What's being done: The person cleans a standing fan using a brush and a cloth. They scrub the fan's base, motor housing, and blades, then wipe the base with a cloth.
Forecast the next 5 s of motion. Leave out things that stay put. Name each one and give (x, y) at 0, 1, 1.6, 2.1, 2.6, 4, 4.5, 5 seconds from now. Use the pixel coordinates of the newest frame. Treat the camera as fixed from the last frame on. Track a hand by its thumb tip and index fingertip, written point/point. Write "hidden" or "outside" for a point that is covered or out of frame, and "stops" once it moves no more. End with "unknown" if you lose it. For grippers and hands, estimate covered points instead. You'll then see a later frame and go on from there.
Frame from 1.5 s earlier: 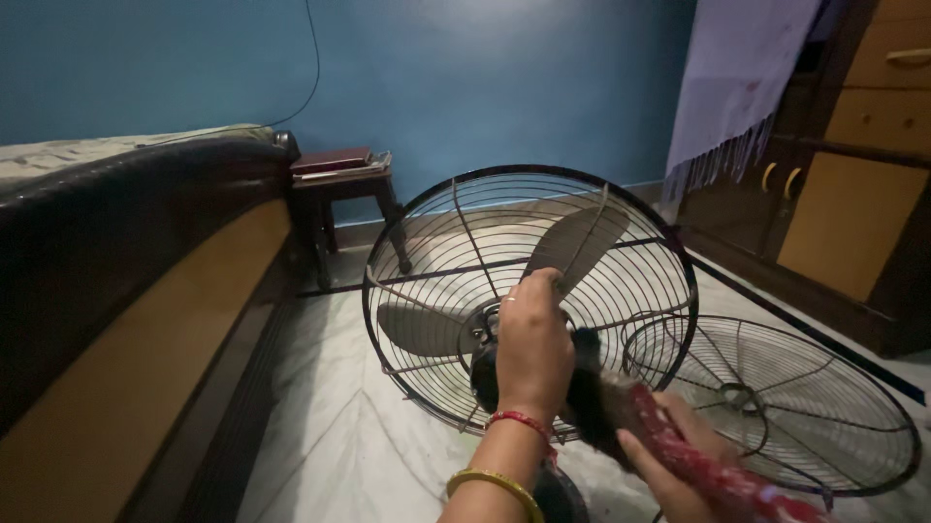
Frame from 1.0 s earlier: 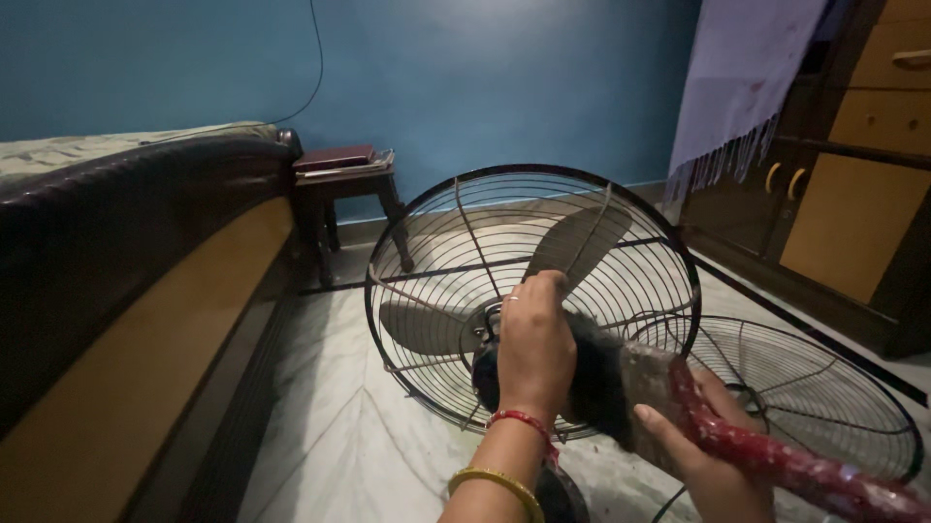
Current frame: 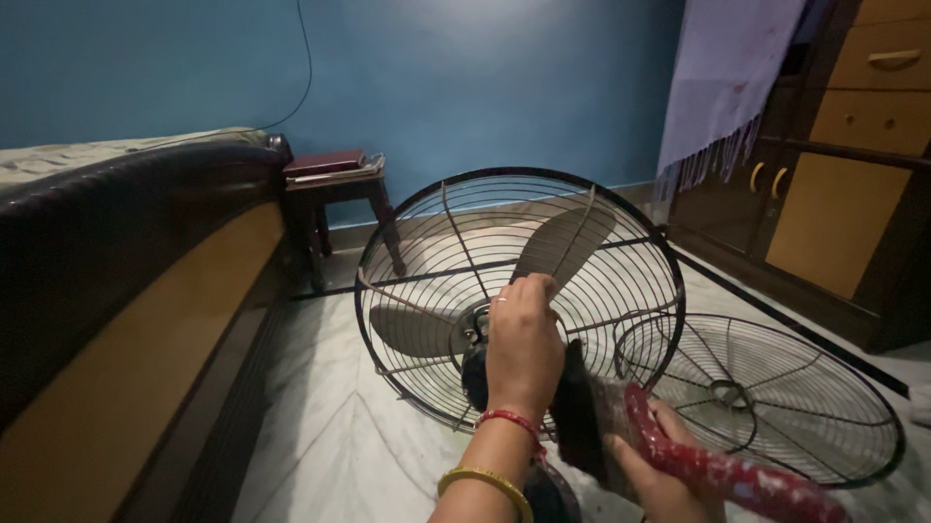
red-handled paintbrush: (640, 431) (653, 404) (647, 408) (686, 400) (692, 405) (612, 406) (619, 411) (624, 415)
right hand: (609, 437)/(627, 410) (631, 420)/(651, 392) (648, 420)/(657, 397) (670, 411)/(671, 390) (683, 417)/(684, 383) (605, 435)/(620, 398) (610, 435)/(627, 406) (635, 432)/(630, 393)

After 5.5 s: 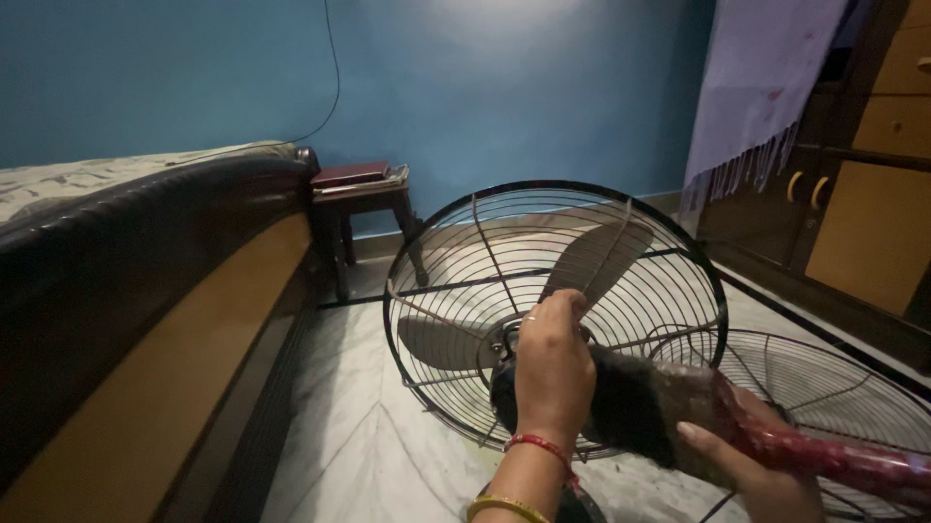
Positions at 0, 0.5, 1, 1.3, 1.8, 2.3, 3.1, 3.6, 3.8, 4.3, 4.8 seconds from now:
red-handled paintbrush: (713, 421) (728, 395) (679, 422) (666, 421) (688, 430) (675, 439) (701, 427) (696, 434) (701, 440) (712, 426) (662, 433)
left hand: (573, 323)/(583, 303) (570, 321)/(580, 302) (584, 354)/(564, 324) (587, 423)/(548, 361) (581, 435)/(547, 375) (581, 442)/(542, 378) (571, 443)/(519, 425) (575, 446)/(522, 424) (574, 448)/(522, 427) (573, 452)/(522, 428) (580, 453)/(523, 423)
right hand: (692, 429)/(698, 403) (706, 404)/(711, 374) (664, 428)/(676, 399) (649, 440)/(663, 410) (657, 440)/(679, 409) (653, 441)/(668, 415) (679, 436)/(697, 420) (664, 442)/(687, 417) (676, 439)/(693, 411) (687, 435)/(709, 408) (657, 455)/(676, 424)

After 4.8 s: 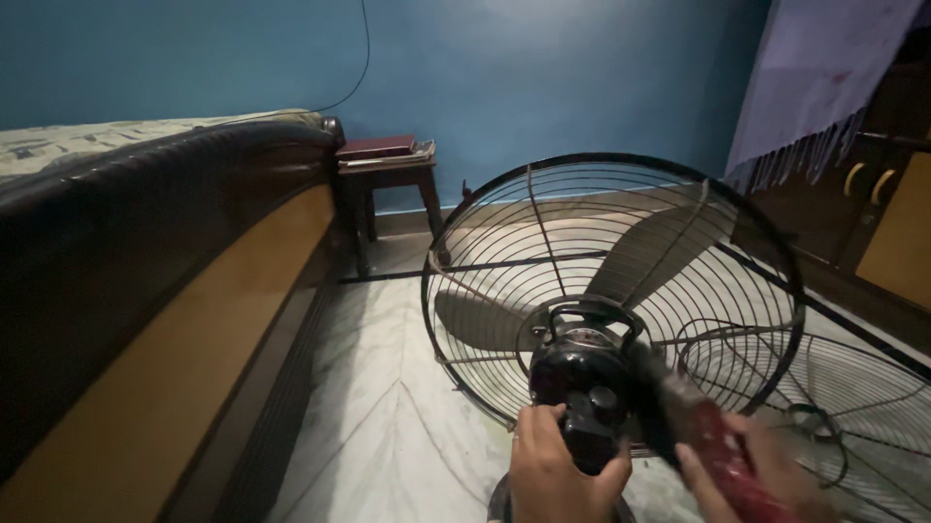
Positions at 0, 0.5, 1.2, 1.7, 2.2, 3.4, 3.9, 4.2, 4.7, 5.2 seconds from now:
red-handled paintbrush: (701, 429) (718, 457) (774, 429) (738, 439) (765, 363) (763, 344) (726, 420) (658, 463) (780, 429) (745, 446)
right hand: (695, 450)/(716, 420) (715, 453)/(738, 428) (750, 443)/(765, 423) (726, 455)/(738, 432) (743, 386)/(764, 355) (751, 390)/(748, 361) (720, 442)/(734, 409) (662, 499)/(656, 461) (748, 444)/(774, 412) (742, 462)/(765, 431)

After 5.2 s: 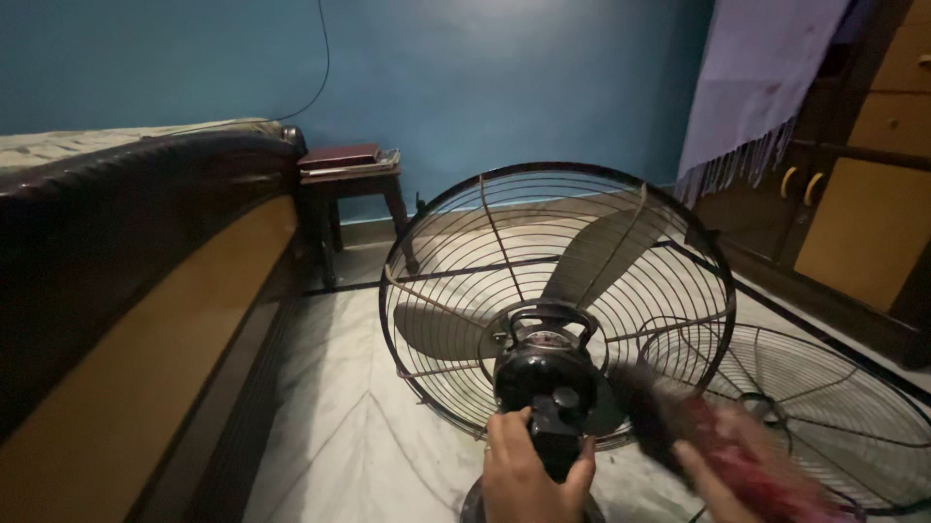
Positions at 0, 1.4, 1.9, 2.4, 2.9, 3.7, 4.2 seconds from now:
red-handled paintbrush: (695, 436) (669, 450) (633, 478) (612, 499) (638, 483) (604, 503) (680, 470)
left hand: (587, 453)/(527, 412) (568, 466)/(517, 419) (568, 462)/(524, 431) (572, 464)/(528, 440) (576, 459)/(534, 451) (577, 457)/(548, 460) (576, 461)/(548, 464)
right hand: (693, 451)/(713, 421) (671, 484)/(686, 446) (648, 513)/(643, 458) (620, 510)/(619, 483) (644, 515)/(634, 479) outside/(618, 495) (672, 496)/(684, 453)

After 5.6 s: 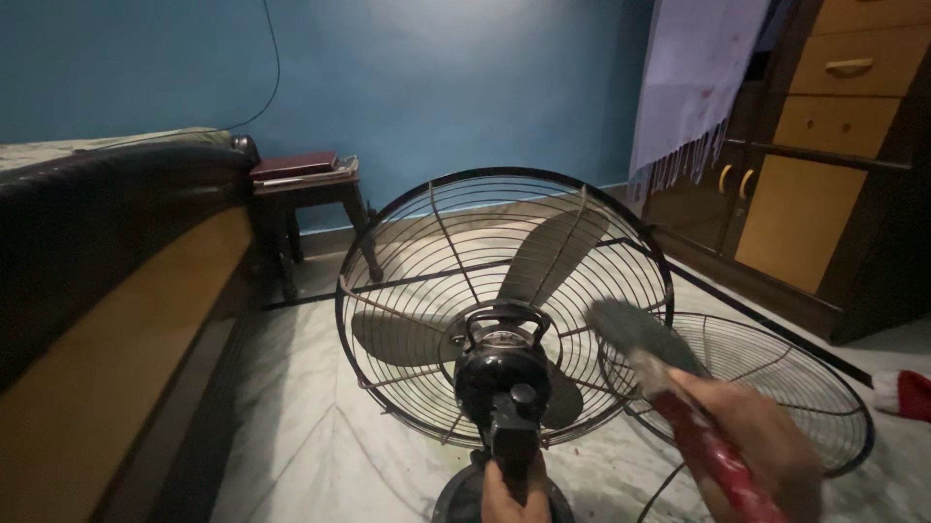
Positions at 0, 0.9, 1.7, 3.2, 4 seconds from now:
red-handled paintbrush: (666, 395) (644, 427) (752, 386) (767, 389) (776, 407)
left hand: (539, 460)/(519, 451) (542, 455)/(522, 440) (623, 396)/(546, 352) (578, 414)/(543, 350) (578, 425)/(547, 362)
right hand: (665, 427)/(670, 388) (640, 477)/(641, 424) (735, 398)/(762, 371) (737, 396)/(766, 389) (742, 411)/(766, 398)

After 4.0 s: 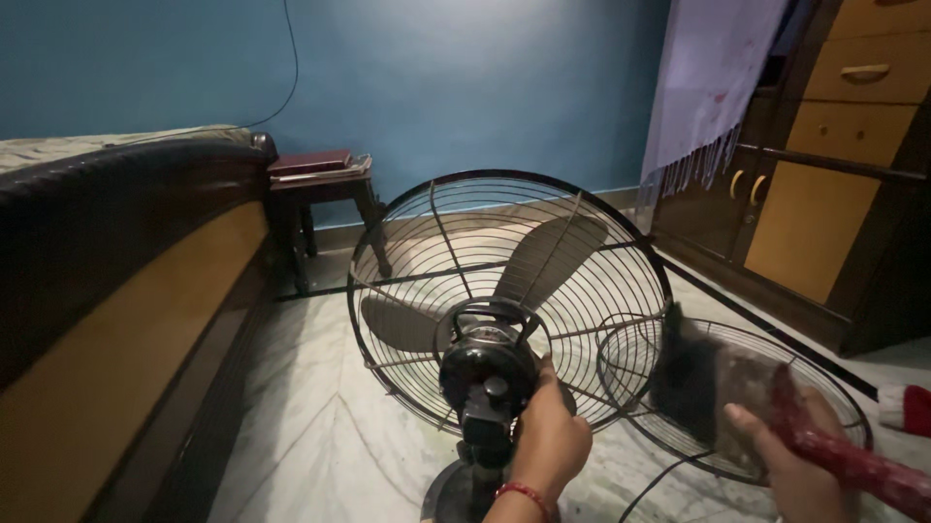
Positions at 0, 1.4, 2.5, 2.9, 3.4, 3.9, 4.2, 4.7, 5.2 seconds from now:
red-handled paintbrush: (768, 411) (692, 445) (552, 491) (638, 457) (623, 468) (604, 481) (646, 481) (629, 470) (576, 475)
left hand: (568, 420)/(541, 359) (571, 472)/(566, 409) (527, 486)/(517, 459) (529, 473)/(513, 457) (531, 481)/(517, 470) (532, 484)/(521, 467) (530, 469)/(516, 457) (491, 467)/(486, 457) (484, 462)/(460, 459)
right hand: (733, 414)/(759, 402) (675, 445)/(685, 419) (570, 511)/(566, 471) (630, 483)/(648, 447) (615, 487)/(625, 451) (599, 497)/(612, 456) (625, 486)/(642, 454) (614, 488)/(631, 451) (574, 499)/(584, 463)

